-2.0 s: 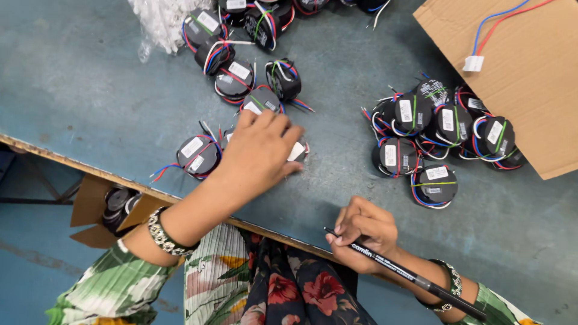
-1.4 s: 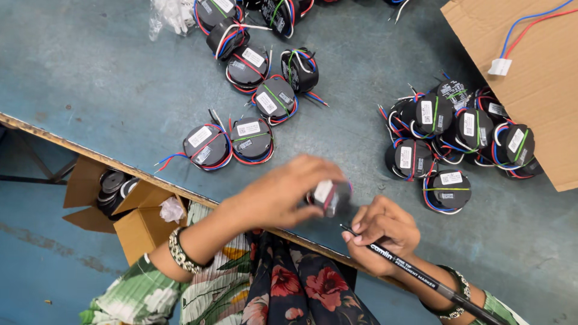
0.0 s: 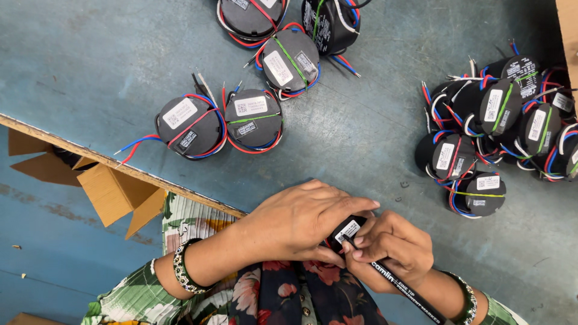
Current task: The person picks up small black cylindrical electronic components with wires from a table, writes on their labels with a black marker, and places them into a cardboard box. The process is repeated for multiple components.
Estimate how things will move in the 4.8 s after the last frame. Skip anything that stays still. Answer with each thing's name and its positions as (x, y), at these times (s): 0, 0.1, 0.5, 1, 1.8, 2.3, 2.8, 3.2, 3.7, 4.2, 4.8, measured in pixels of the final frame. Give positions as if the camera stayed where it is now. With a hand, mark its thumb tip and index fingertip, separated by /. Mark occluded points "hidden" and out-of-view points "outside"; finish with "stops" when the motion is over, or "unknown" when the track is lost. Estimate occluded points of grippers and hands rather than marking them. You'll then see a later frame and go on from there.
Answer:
black permanent marker: (402, 287) (402, 288) (406, 286) (404, 286) (406, 284) (406, 284) (407, 284) (405, 283) (406, 282) (407, 281) (410, 299)
right hand: (344, 245)/(365, 254) (345, 245)/(364, 254) (349, 244)/(368, 253) (347, 243)/(365, 252) (351, 244)/(370, 252) (350, 242)/(368, 250) (352, 243)/(370, 252) (350, 241)/(369, 250) (351, 241)/(370, 250) (352, 239)/(370, 247) (354, 255)/(370, 267)

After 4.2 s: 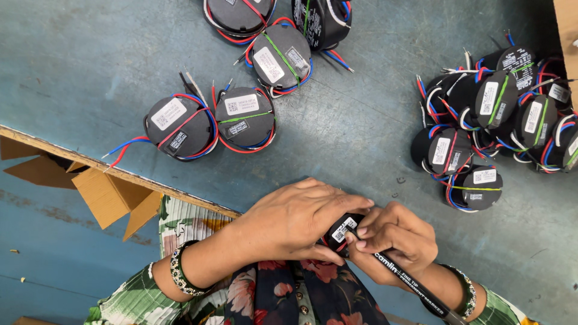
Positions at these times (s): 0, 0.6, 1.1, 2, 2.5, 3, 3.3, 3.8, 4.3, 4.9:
black permanent marker: (406, 278) (408, 296) (391, 314) (372, 277) (391, 283) (411, 290) (422, 300) (421, 304) (438, 310) (442, 309)
black round component with red band: (344, 231) (346, 226) outside (564, 83) stops
black round component with green band: hidden hidden outside outside outside (379, 90) (367, 167) (346, 169) (360, 221) (345, 234)
black round component with green band: hidden hidden hidden hidden outside (437, 21) (399, 123) stops
black round component with red band: hidden hidden hidden outside outside (373, 10) (368, 112) (338, 121) stops
black round component with green band: (322, 19) (322, 19) (322, 19) (322, 19) (307, 0) outside outside stops
left hand: (337, 271)/(365, 200) (340, 264)/(366, 195) (548, 165)/outside outside outside (409, 60)/outside (365, 166)/(414, 106) (342, 183)/(380, 167) (319, 252)/(341, 206) (323, 256)/(372, 218)
right hand: (348, 236)/(367, 244) (351, 252)/(368, 264) (335, 267)/(356, 279) (332, 252)/(352, 265) (331, 199)/(336, 214) (346, 244)/(369, 257) (350, 249)/(373, 263) (351, 254)/(370, 270) (363, 256)/(385, 271) (352, 246)/(373, 258)

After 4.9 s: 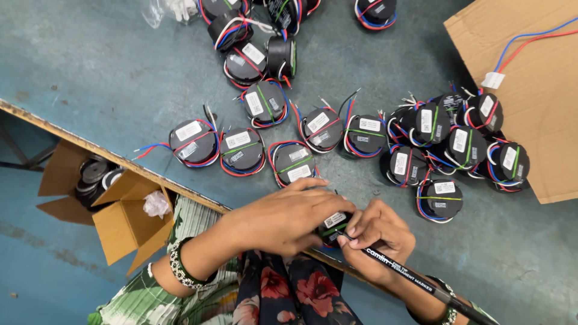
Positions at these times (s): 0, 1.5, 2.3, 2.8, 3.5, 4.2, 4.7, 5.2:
black permanent marker: (417, 281) (379, 275) (378, 276) (377, 276) (379, 276) (384, 275) (380, 280) (379, 280)
black round component with green band: (334, 224) (332, 232) (331, 231) (331, 232) (332, 232) (331, 231) (331, 235) (331, 236)
left hand: (318, 247)/(353, 205) (329, 269)/(343, 208) (330, 270)/(342, 209) (330, 271)/(342, 209) (331, 271)/(340, 210) (332, 269)/(341, 210) (331, 275)/(341, 214) (330, 275)/(341, 215)
right hand: (341, 236)/(359, 244) (333, 250)/(349, 254) stops

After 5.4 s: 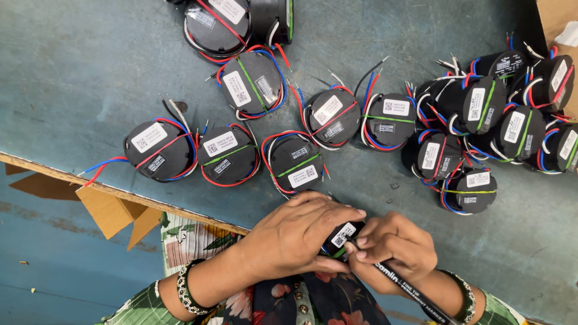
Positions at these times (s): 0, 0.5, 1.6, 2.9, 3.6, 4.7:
black permanent marker: (403, 285) (400, 286) (403, 285) hidden (439, 310) (400, 288)
black round component with green band: (343, 237) (343, 237) (344, 237) (561, 111) (551, 116) (551, 116)
black round component with green band: (391, 119) (391, 119) (391, 119) hidden (354, 250) (341, 238)
left hand: (343, 277)/(356, 213) (343, 278)/(355, 213) (345, 278)/(355, 213) (547, 175)/outside (347, 273)/(346, 210) (335, 271)/(349, 215)
right hand: (347, 247)/(366, 254) (346, 243)/(364, 251) (348, 242)/(366, 252) (351, 283)/(370, 299) (358, 248)/(377, 259) (341, 250)/(361, 257)

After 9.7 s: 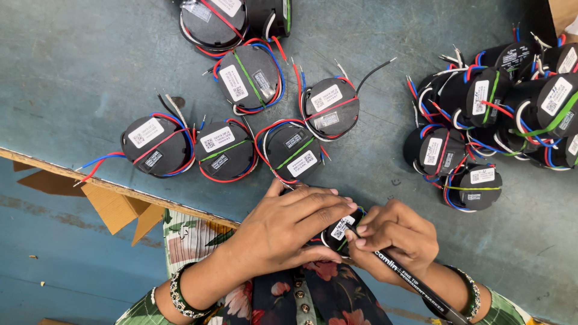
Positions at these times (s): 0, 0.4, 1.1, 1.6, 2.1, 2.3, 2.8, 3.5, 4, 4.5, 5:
black permanent marker: (406, 275) (415, 294) outside outside (430, 324) (444, 317) (405, 303) (397, 295) stops
black round component with green band: (342, 228) (346, 230) (389, 106) (440, 34) stops
black round component with red band: (331, 106) (331, 106) (331, 106) (346, 118) (357, 259) (349, 264) (338, 256) (337, 250) (335, 248) (337, 248) hidden
left hand: (337, 265)/(349, 205) (336, 263)/(349, 206) (387, 147)/(390, 90) (348, 138)/(348, 72) (356, 266)/(357, 208) (343, 279)/(358, 214) (338, 273)/(347, 219) (330, 266)/(351, 219) stops
right hand: (345, 233)/(365, 242) (351, 257)/(370, 265) (336, 285)/(356, 299) (342, 278)/(364, 290) (357, 270)/(377, 283) (360, 255)/(380, 269) (339, 259)/(358, 268) (339, 254)/(357, 262) stops

